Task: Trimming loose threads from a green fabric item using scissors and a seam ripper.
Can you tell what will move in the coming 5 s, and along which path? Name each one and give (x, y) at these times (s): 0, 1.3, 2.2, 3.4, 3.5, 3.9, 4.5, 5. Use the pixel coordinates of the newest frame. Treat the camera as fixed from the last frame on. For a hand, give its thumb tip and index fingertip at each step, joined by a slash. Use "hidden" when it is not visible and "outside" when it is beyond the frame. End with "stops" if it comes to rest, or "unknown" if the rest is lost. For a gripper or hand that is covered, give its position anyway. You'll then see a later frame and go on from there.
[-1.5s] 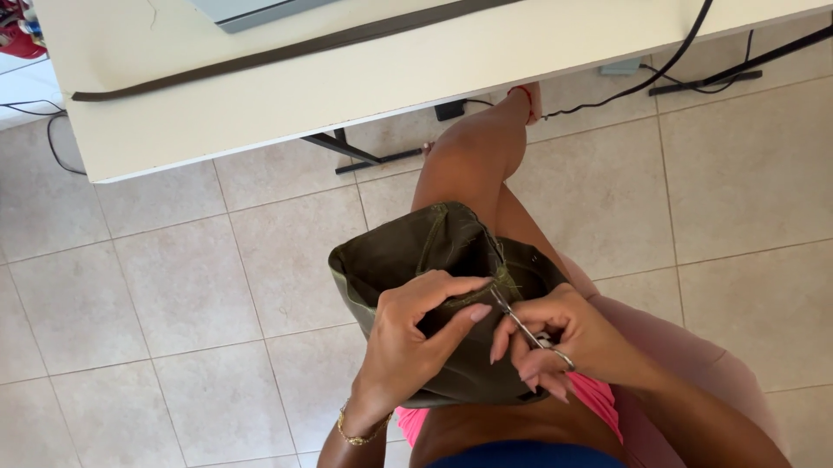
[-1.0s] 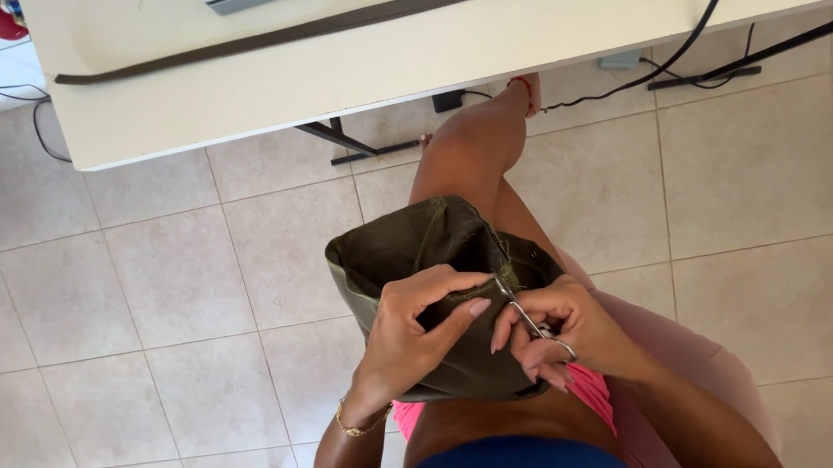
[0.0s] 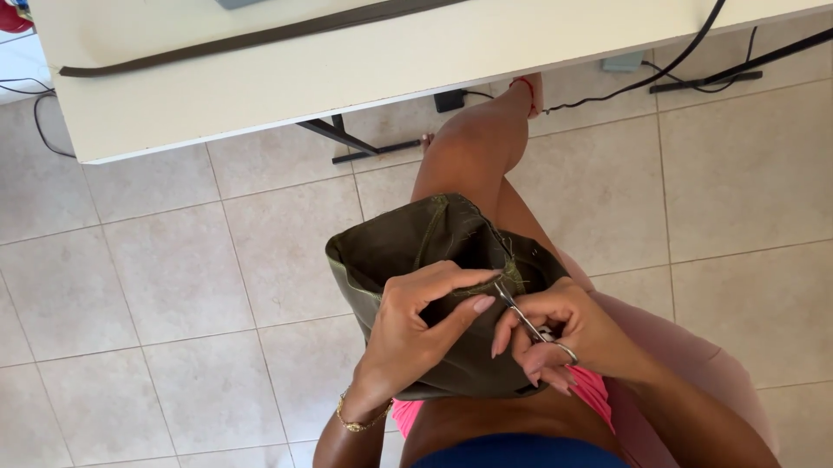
olive green fabric item: (446, 294) (448, 296) (449, 295) (452, 299) (453, 300) (452, 299) (452, 301) (460, 314)
small metal scissors: (535, 330) (537, 331) (564, 293) (639, 268) (625, 269) (592, 297) (623, 255) (654, 231)
left hand: (492, 300)/(500, 274) (499, 305)/(502, 281) (505, 276)/(505, 271) (510, 275)/(512, 266) (510, 275)/(512, 266) (514, 276)/(516, 269) (518, 279)/(518, 280) (531, 275)/(528, 222)
right hand: (512, 367)/(502, 358) (520, 364)/(505, 357) (524, 258)/(531, 255) (593, 261)/(575, 263) (557, 272)/(564, 248) (536, 276)/(538, 269) (578, 248)/(568, 246) (583, 220)/(569, 224)

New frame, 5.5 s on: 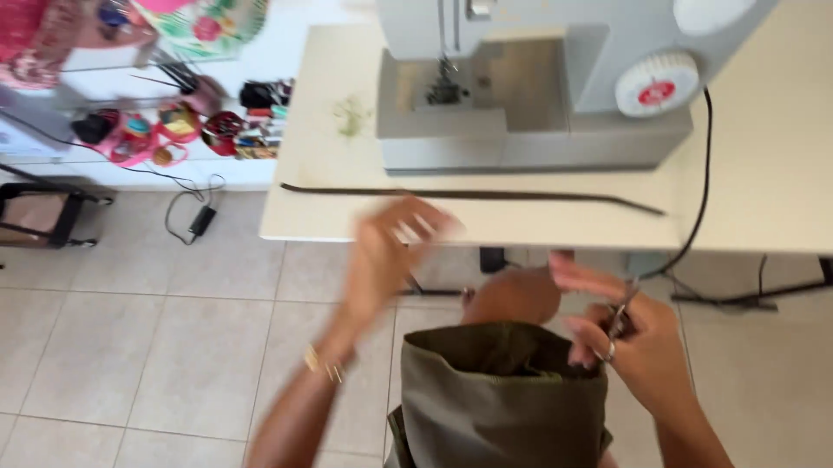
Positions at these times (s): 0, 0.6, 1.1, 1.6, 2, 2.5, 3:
olive green fabric item: (501, 403) (501, 403) (506, 387) (504, 379) (507, 379) (504, 380) (505, 386)
small metal scissors: (617, 320) (663, 351) (609, 371) (588, 423) (575, 430) (589, 420) (659, 390)
left hand: (450, 231)/(449, 222) (432, 251)/(441, 263) (526, 383)/(541, 384) (531, 391)/(551, 398) (530, 386)/(551, 395) (523, 392)/(544, 396) (512, 394)/(533, 381)
right hand: (570, 320)/(559, 285) (620, 343)/(616, 321) (567, 383)/(563, 359) (545, 398)/(550, 385) (539, 396)/(544, 390) (558, 390)/(559, 389) (627, 357)/(622, 364)

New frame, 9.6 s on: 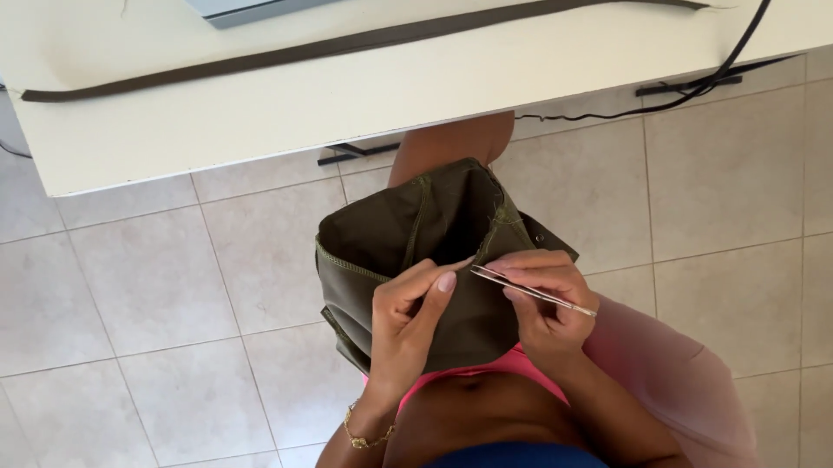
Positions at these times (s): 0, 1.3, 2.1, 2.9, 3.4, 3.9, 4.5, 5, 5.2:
olive green fabric item: (436, 266) (446, 265) (438, 267) (442, 272) (443, 274) (436, 276) (445, 280) (449, 324) (449, 327)
pink tweezer-like thread picker: (534, 290) (631, 253) (538, 278) (647, 242) (683, 267) (540, 275) (738, 217) (488, 252) (508, 220)
left hand: (450, 274)/(472, 257) (448, 271)/(473, 257) (438, 270)/(464, 254) (451, 271)/(479, 264) (449, 278)/(458, 252) (442, 280)/(461, 250) (435, 284)/(459, 253) (429, 336)/(466, 304) (419, 328)/(453, 297)
right hand: (508, 281)/(513, 277) (615, 240)/(588, 255) (519, 270)/(518, 266) (623, 226)/(630, 225) (673, 237)/(667, 254) (511, 258)/(513, 258) (709, 195)/(716, 199) (492, 242)/(482, 251) (505, 233)/(500, 235)

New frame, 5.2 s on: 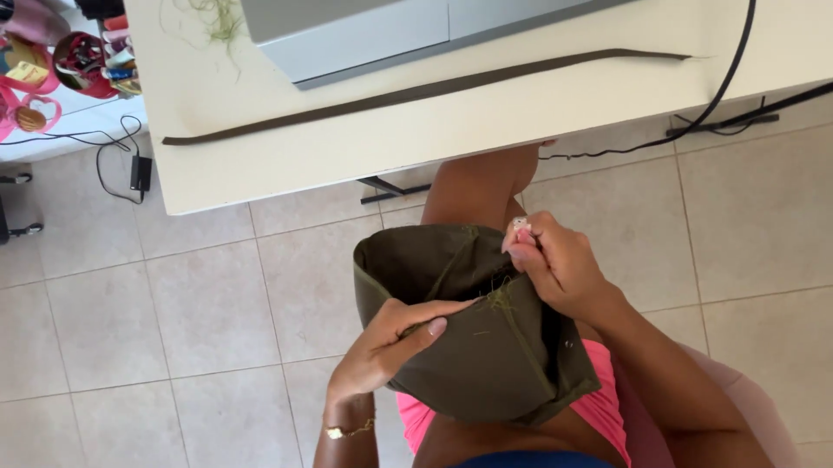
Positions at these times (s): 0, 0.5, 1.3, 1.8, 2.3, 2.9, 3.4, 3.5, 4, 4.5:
olive green fabric item: (471, 325) (480, 332) (470, 331) (475, 348) (452, 356) (464, 335) (460, 333) (461, 331) (491, 312) (479, 307)
pink tweezer-like thread picker: (523, 234) (511, 237) (493, 233) (484, 338) (508, 395) (528, 357) (532, 354) (533, 348) (551, 292) (530, 270)
left hand: (445, 322)/(474, 299) (519, 322)/(511, 309) (402, 326)/(404, 326) (460, 425)/(463, 415) (477, 465)/(456, 464) (322, 314)/(333, 304) outside outside (506, 312)/(490, 281) (462, 310)/(470, 316)
right hand: (520, 245)/(517, 248) (508, 251)/(506, 249) (489, 246)/(485, 243) (476, 365)/(479, 352) (499, 378)/(490, 391) (509, 339)/(506, 352) (505, 345)/(504, 353) (507, 339)/(508, 348) (540, 286)/(526, 291) (508, 296)/(516, 281)

